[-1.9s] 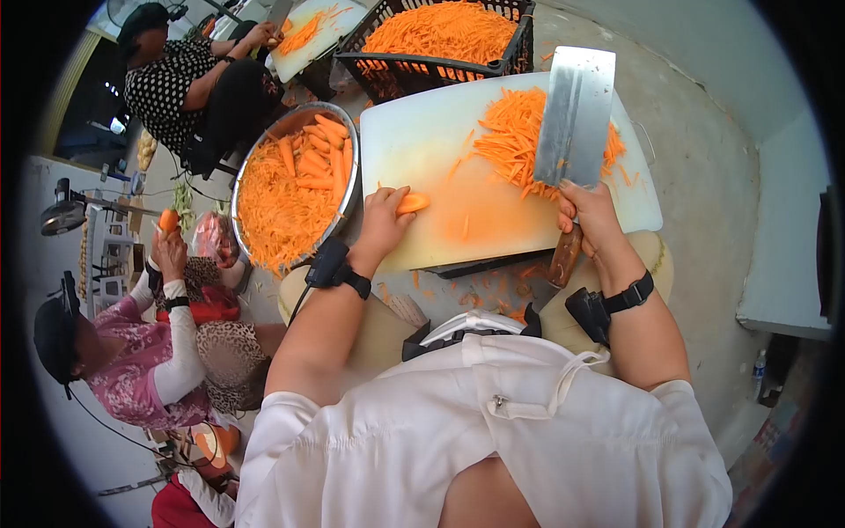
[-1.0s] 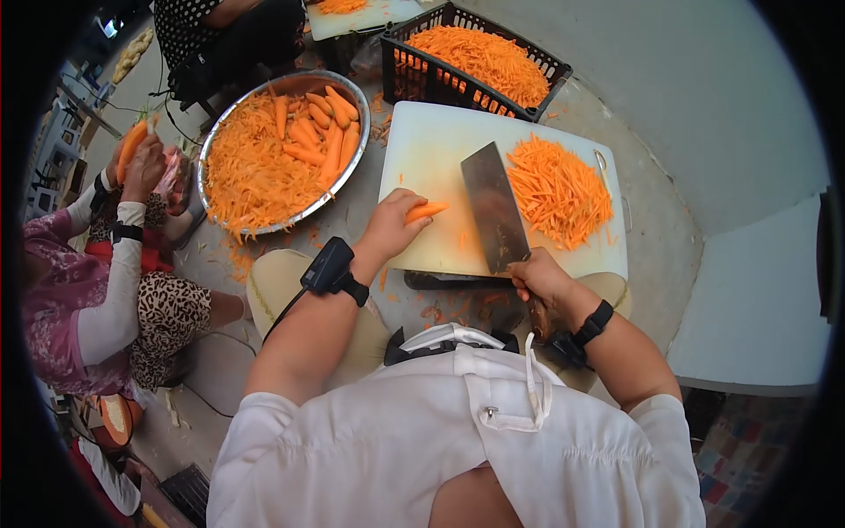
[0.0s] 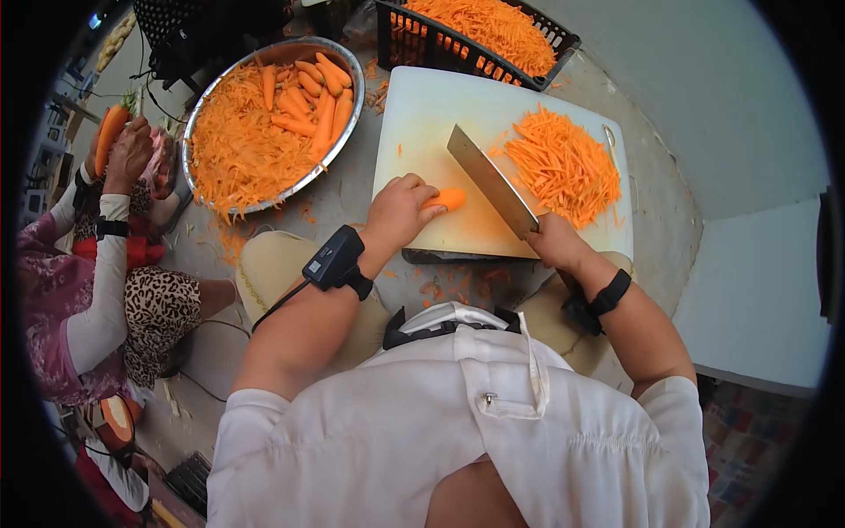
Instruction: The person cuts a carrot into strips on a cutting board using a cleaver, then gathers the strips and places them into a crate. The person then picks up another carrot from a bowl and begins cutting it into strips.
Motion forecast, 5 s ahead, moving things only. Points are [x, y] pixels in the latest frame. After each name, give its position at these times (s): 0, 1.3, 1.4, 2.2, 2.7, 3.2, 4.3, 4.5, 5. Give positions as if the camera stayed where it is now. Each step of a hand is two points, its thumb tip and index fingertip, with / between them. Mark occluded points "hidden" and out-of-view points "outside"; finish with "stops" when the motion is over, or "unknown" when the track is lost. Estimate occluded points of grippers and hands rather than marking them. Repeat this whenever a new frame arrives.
steel cleaver with wooden handle: [499, 189] [493, 189] [491, 189] [489, 186] [481, 194] [466, 191] [477, 197] stops
peeled carrot piece: [444, 201] [433, 202] [434, 203] [449, 204] [461, 201] stops
left hand: [438, 213]/[434, 196] [423, 215]/[429, 183] [425, 215]/[432, 183] [445, 208]/[443, 192] [450, 207]/[450, 193] [448, 206]/[452, 189] [440, 209]/[447, 201] [443, 209]/[448, 198] [441, 206]/[450, 192]
right hand: [530, 236]/[534, 246] [524, 237]/[528, 241] [521, 240]/[525, 241] [520, 235]/[526, 237] [523, 238]/[529, 242] [509, 236]/[515, 239] [534, 238]/[537, 241] stops

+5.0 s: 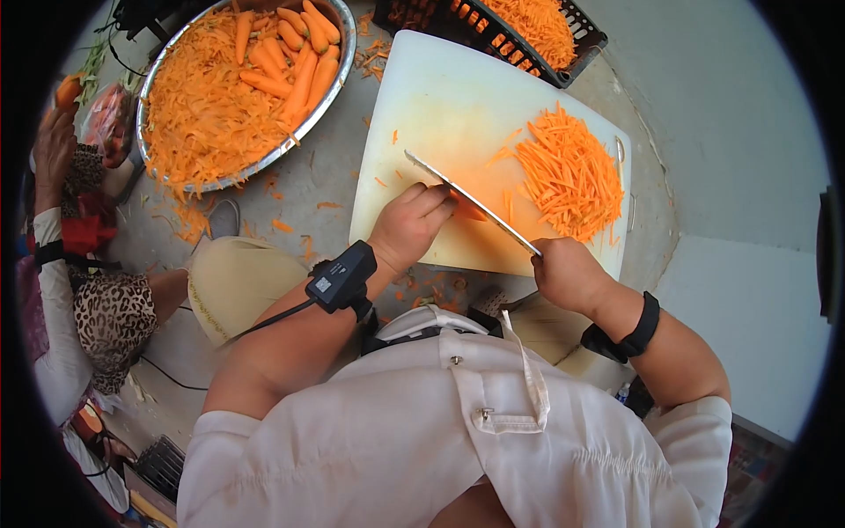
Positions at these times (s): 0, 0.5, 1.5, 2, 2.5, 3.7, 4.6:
steel cleaver with wooden handle: [479, 207] [461, 195] [475, 205] [450, 188] [466, 184] [458, 178] [471, 194]
right hand: [541, 267]/[541, 267] [524, 257]/[526, 258] [532, 265]/[532, 266] [509, 244]/[513, 245] [517, 251]/[520, 252] [506, 247]/[511, 248] [529, 258]/[536, 262]

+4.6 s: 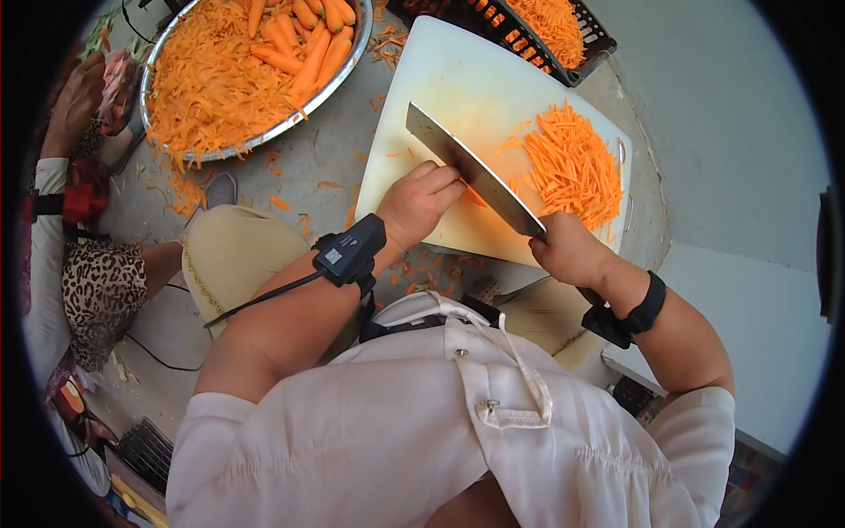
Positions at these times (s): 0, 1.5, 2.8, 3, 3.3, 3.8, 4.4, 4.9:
steel cleaver with wooden handle: [482, 178] [480, 174] [476, 170] [473, 168] [451, 150] [481, 165] [468, 166] [455, 156]
right hand: [536, 244]/[542, 249] [527, 244]/[532, 250] [520, 243]/[526, 245] [520, 239]/[522, 244] [490, 220]/[493, 223] [522, 242]/[527, 249] [519, 237]/[522, 246] [493, 228]/[494, 228]

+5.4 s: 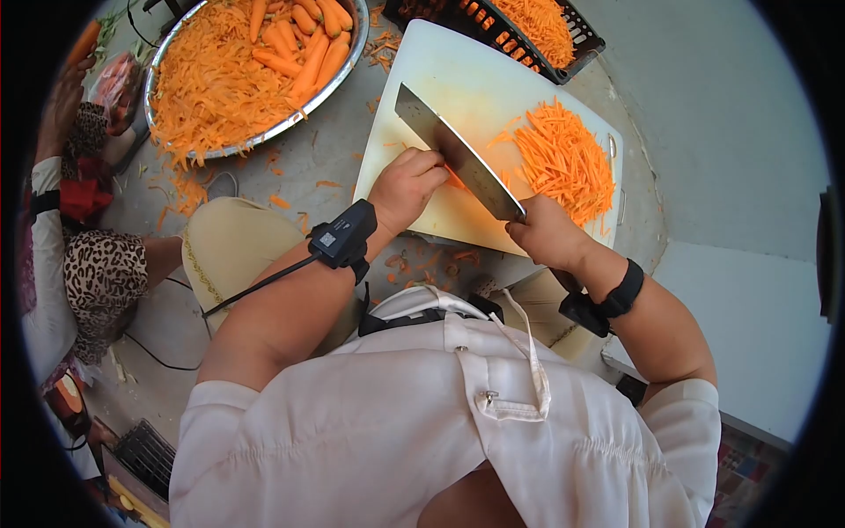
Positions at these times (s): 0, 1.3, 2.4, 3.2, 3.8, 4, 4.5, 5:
steel cleaver with wooden handle: [466, 158] [462, 161] [475, 166] [486, 177] [485, 176] [484, 174] [470, 165] [473, 147]
peeled carrot piece: [453, 178] [450, 180] [451, 175] [455, 170] [455, 170] [453, 169] [450, 168] [446, 163]
left hand: [435, 180]/[443, 175] [439, 181]/[443, 175] [436, 181]/[431, 177] [448, 169]/[442, 162] stops
right hand: [513, 227]/[517, 235] [491, 234]/[491, 237] [508, 243]/[506, 240] [517, 254]/[511, 246] [519, 252]/[515, 249] [519, 246]/[515, 245] [509, 235]/[509, 235] [500, 221]/[501, 230]

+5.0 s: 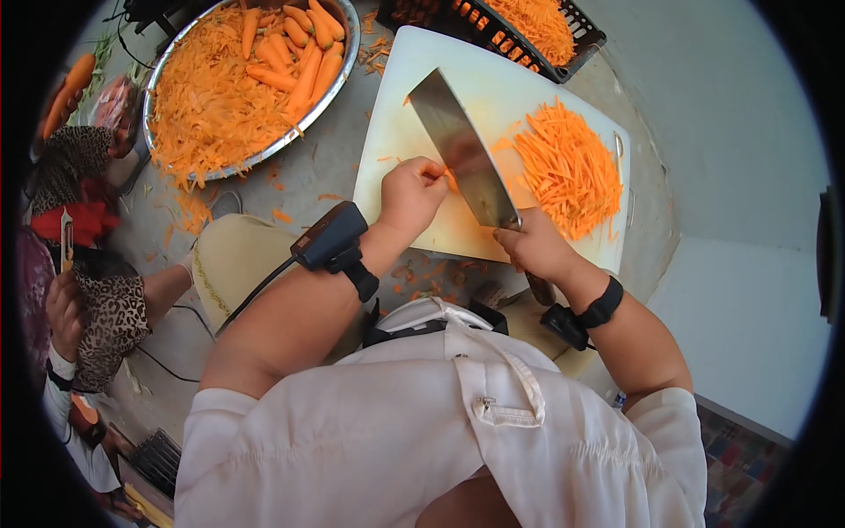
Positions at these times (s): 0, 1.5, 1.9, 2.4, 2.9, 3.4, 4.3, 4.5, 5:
steel cleaver with wooden handle: [469, 158] [548, 184] [553, 184] [555, 183] [554, 183] [544, 186] [505, 197] [488, 203] [536, 190]
peeled carrot piece: [442, 176] [465, 182] [460, 173] [475, 171] [480, 175] [465, 193] [463, 207] [459, 207] [470, 212]
left hand: [443, 184]/[439, 180] [444, 191]/[465, 173] [440, 182]/[454, 161] [469, 173]/[468, 156] [465, 186]/[489, 166] [449, 198]/[473, 184] [448, 220]/[464, 194] [444, 215]/[457, 199] [470, 214]/[482, 199]
right hand: [499, 235]/[501, 243] [534, 251]/[531, 259] [538, 251]/[533, 256] [538, 250]/[534, 254] [538, 249]/[534, 255] [531, 253]/[527, 258] [509, 269]/[508, 275] [503, 272]/[504, 268] [527, 268]/[526, 274]

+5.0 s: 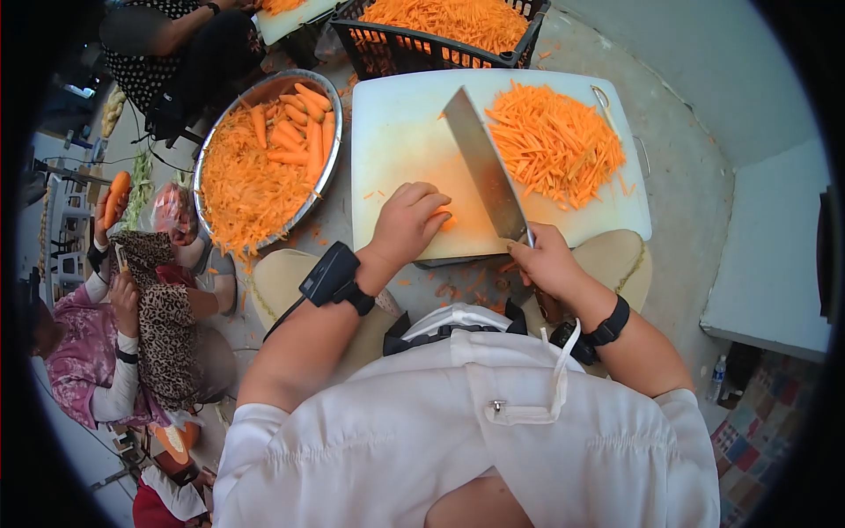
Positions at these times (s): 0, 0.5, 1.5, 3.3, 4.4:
steel cleaver with wooden handle: [491, 174] [541, 173] [507, 180] [443, 185] [463, 154]
peeled carrot piece: [441, 215] [482, 198] [432, 212] stops
left hand: [440, 217]/[443, 200] [476, 197]/[486, 190] [408, 201]/[407, 188] [422, 226]/[421, 210] [422, 226]/[421, 209]
right hand: [509, 250]/[513, 257] [539, 240]/[542, 247] [520, 251]/[525, 258] [485, 242]/[492, 249] [514, 187]/[520, 187]

